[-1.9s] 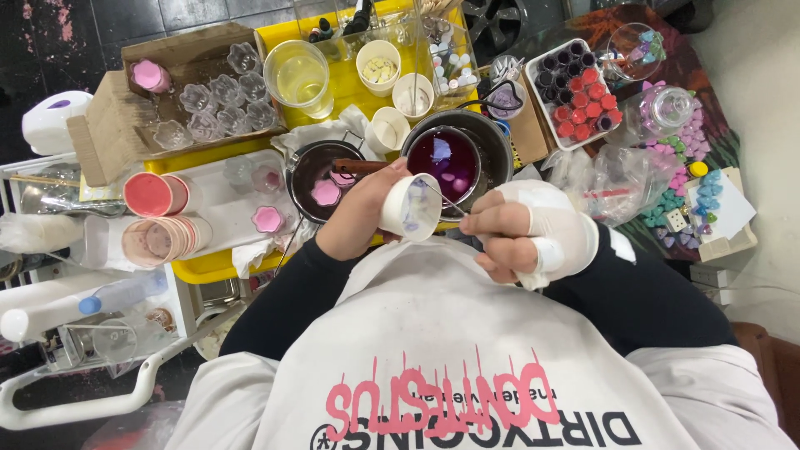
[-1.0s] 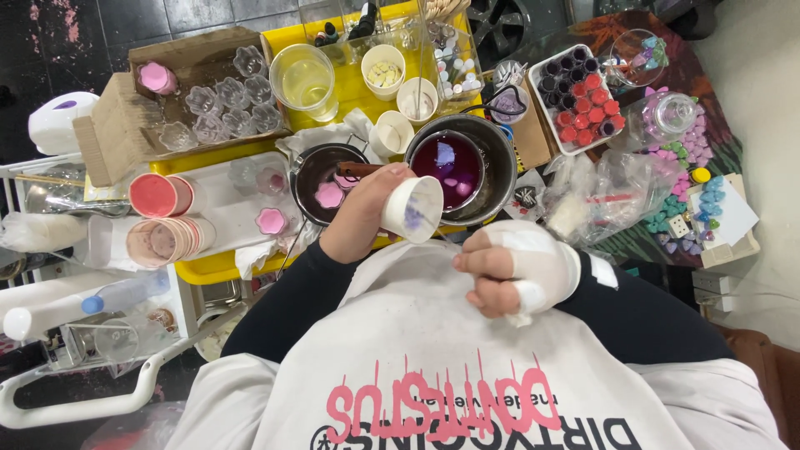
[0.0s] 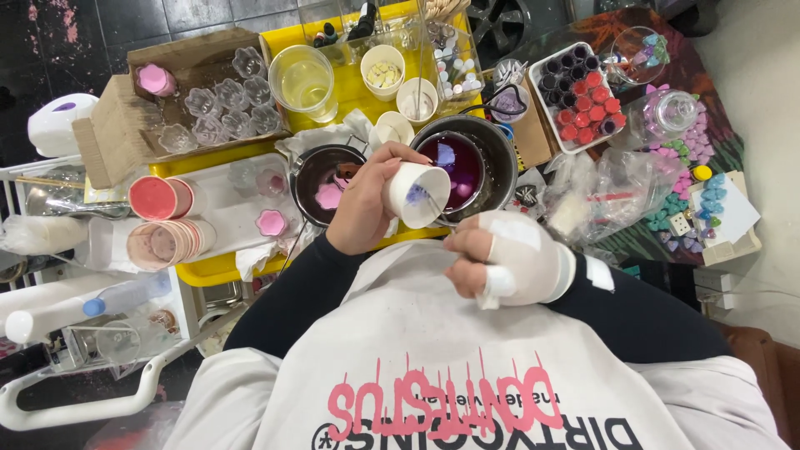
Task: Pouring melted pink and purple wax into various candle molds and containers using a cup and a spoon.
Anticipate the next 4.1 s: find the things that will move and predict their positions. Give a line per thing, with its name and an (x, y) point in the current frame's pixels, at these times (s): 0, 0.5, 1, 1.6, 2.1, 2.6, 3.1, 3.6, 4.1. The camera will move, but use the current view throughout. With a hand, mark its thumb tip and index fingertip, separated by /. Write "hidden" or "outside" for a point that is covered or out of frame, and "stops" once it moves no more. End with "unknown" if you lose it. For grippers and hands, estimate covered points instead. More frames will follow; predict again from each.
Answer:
white paper cup: (418, 194) (412, 185) (416, 184) (418, 183) (432, 176) (430, 167) (437, 160) (426, 147) (437, 158)
metal spoon with white wrapped handle: (449, 220) (448, 221) (452, 215) (452, 224) (485, 201) (491, 191) (492, 193) (495, 211) (485, 185)
left hand: (394, 162)/(419, 159) (385, 151)/(407, 150) (394, 147)/(418, 150) (398, 146)/(423, 148) (415, 138)/(438, 147) (415, 133)/(437, 139) (429, 133)/(445, 138) (409, 119)/(426, 121) (424, 129)/(445, 132)
right hand: (451, 279)/(456, 269) (452, 281)/(472, 270) (480, 259)/(482, 254) (478, 274)/(480, 261) (483, 232)/(498, 223) (492, 206)/(507, 201) (500, 212)/(513, 207) (492, 223)/(506, 218) (484, 206)/(499, 200)

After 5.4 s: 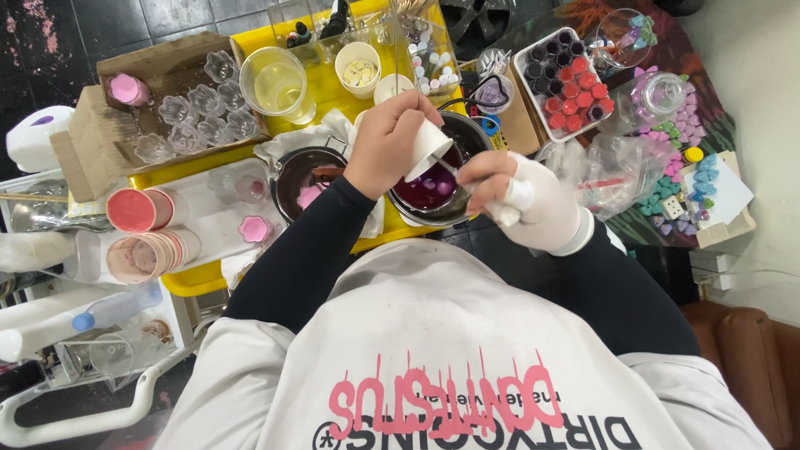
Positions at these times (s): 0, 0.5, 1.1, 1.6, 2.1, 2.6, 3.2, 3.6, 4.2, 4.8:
white paper cup: (426, 149) (420, 151) (425, 150) (426, 150) (427, 152) (409, 134) (406, 170) (407, 170) (371, 175) (319, 191)
metal spoon with white wrapped handle: (465, 181) (481, 177) (470, 191) (473, 194) (472, 199) (493, 209) (482, 211) (504, 160) (498, 165) (501, 156)
left hand: (414, 115)/(430, 124) (404, 115)/(424, 115) (422, 109)/(430, 125) (429, 114)/(435, 124) (431, 113)/(435, 126) (380, 76)/(413, 108) (341, 143)/(401, 139) (367, 160)/(390, 146) (327, 157)/(364, 153) (254, 160)/(325, 153)
right hand: (482, 205)/(477, 204) (499, 209)/(510, 201) (488, 227)/(493, 222) (500, 218)/(496, 221) (487, 227)/(494, 225) (492, 232)/(503, 225) (482, 234)/(488, 217) (511, 173)/(518, 164) (503, 185)/(511, 171) (524, 155)/(543, 143)

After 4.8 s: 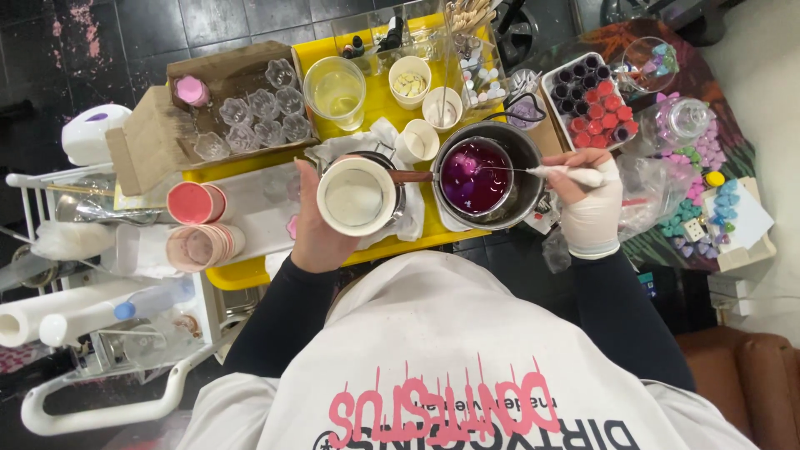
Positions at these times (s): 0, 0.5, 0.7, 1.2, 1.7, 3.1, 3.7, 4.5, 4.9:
white paper cup: (356, 196) (309, 202) (285, 209) (252, 228) (201, 239) (232, 226) (217, 232) stops
metal spoon with white wrapped handle: (530, 171) (538, 181) (537, 182) (521, 176) (523, 187) (536, 189) (535, 187) (469, 212) (491, 164)
clear flower-shaped candle mold: (294, 228) (294, 228) (294, 228) (294, 228) (294, 228) (294, 228) (277, 225) (266, 225) (270, 227)
pink flower-shaped wax piece: (294, 226) (294, 226) (294, 226) (294, 226) (294, 226) (294, 226) (277, 223) (266, 223) (270, 224)
left hand: (298, 164)/(364, 160) (265, 170)/(332, 168) (240, 182)/(328, 187) (307, 256)/(280, 191) (262, 242)/(210, 214) (302, 245)/(281, 218) (294, 233)/(264, 213) stops
right hand: (553, 171)/(572, 160) (569, 181)/(588, 163) (569, 182)/(589, 166) (546, 171)/(567, 171) (548, 181)/(574, 177) (567, 188)/(586, 189) (572, 184)/(578, 186) (469, 219)/(482, 215) (484, 165)/(496, 156)

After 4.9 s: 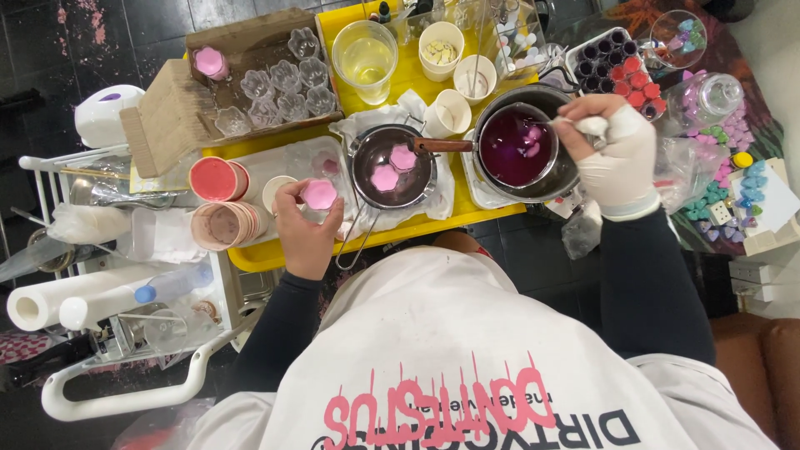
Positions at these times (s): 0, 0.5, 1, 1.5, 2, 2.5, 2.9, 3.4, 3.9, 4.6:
metal spoon with white wrapped handle: (565, 124) (600, 157) (601, 157) (612, 135) (369, 216) (350, 232) (353, 229) (352, 194) (351, 178) (317, 148)
clear flower-shaped candle mold: (319, 196) (325, 197) (326, 198) (323, 204) (324, 226) (332, 226) (339, 221) (338, 219) (334, 215) (308, 207)
pink flower-shaped wax piece: (319, 194) (326, 194) (327, 195) (317, 202) (297, 230) (297, 230) (300, 221) (291, 220) (279, 217) (257, 206)
left hand: (339, 202)/(307, 184) (344, 201)/(312, 183) (346, 202)/(315, 186) (351, 206)/(328, 187) (363, 223)/(342, 203) (371, 227)/(352, 207) (381, 223)/(359, 204) (374, 222)/(358, 200) (370, 216)/(353, 195) (347, 200)/(302, 207)
right hand: (557, 126)/(572, 116) (640, 158)/(661, 155) (649, 161)/(667, 155) (701, 137)/(664, 154) (390, 229)/(397, 208) (364, 261)/(365, 240) (359, 265)/(358, 247) (343, 172)/(353, 164) (345, 150)/(356, 142) (300, 102)/(312, 112)

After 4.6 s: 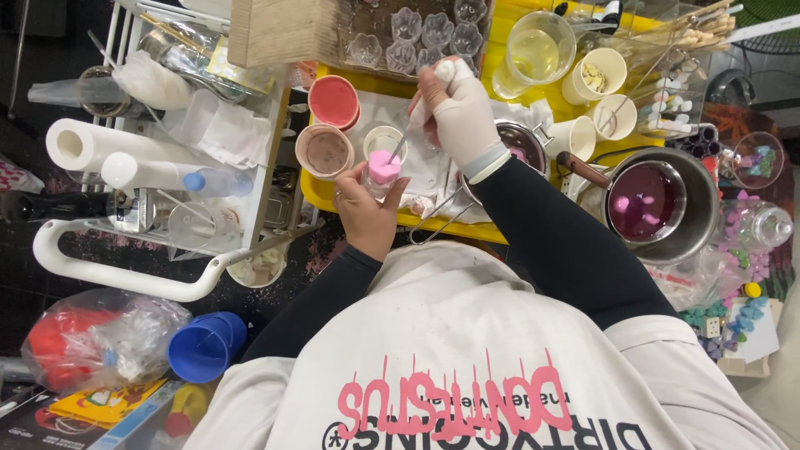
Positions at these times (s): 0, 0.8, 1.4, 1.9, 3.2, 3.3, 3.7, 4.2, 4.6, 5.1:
metal spoon with white wrapped handle: (414, 121) (415, 177) (414, 182) (411, 195) (445, 194) (437, 205) (436, 204) (448, 200) (473, 216) (447, 188)
clear flower-shaped candle mold: (381, 175) (384, 195) (381, 199) (370, 190) (390, 181) (393, 182) (395, 184) (403, 187) (410, 185) (397, 179)
pink flower-shaped wax piece: (384, 165) (398, 145) stops
left hand: (408, 181)/(362, 169) (409, 205)/(373, 181) (400, 206)/(372, 184) (395, 197)/(359, 177) (402, 174)/(390, 159) (404, 179)/(394, 162) (402, 181)/(404, 160) (411, 178)/(420, 163) (416, 179)/(422, 161) (404, 175)/(414, 154)
right hand: (424, 69)/(427, 85) (427, 197)/(413, 186) (436, 212)/(417, 205) (439, 227)/(423, 220) (453, 229)/(465, 214) (448, 233)/(456, 220) (450, 245)/(460, 233) (457, 241)/(469, 230) (479, 252)/(496, 240) (464, 213)/(474, 205)

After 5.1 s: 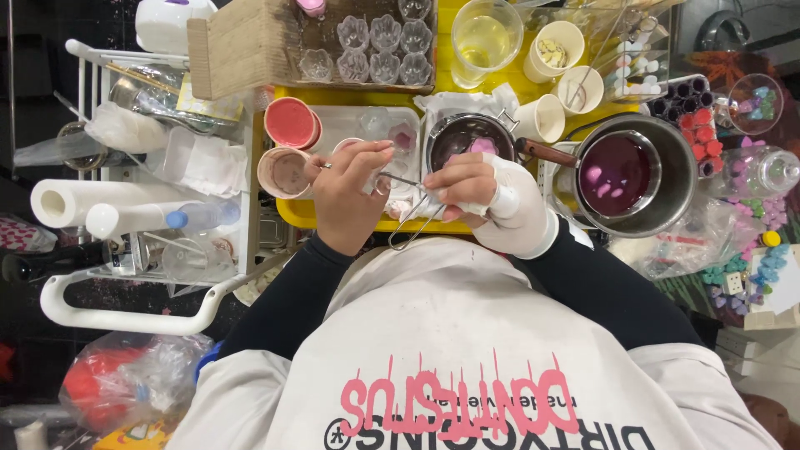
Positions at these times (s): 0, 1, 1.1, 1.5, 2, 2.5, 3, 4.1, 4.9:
metal spoon with white wrapped handle: (421, 185) (399, 163) (398, 174) (402, 191) (411, 199) (416, 197) (426, 198) (431, 176) (421, 165)
clear flower-shaped candle mold: (376, 184) (321, 156) (321, 164) (325, 170) (322, 170) (343, 186) (362, 189) (358, 203) (338, 216)
left hand: (384, 179)/(387, 157) (328, 151)/(317, 125) (333, 159)/(317, 134) (336, 171)/(317, 149) (339, 171)/(313, 146) (376, 190)/(338, 168) (385, 191)/(357, 176) (384, 207)/(350, 191) (366, 218)/(330, 203)
right hand: (443, 207)/(449, 198) (419, 180)/(410, 173) (423, 195)/(409, 185) (437, 220)/(416, 216) (448, 228)/(427, 225) (451, 228)/(432, 221) (461, 231)/(444, 227) (441, 180)/(442, 167) (435, 162)/(438, 150)

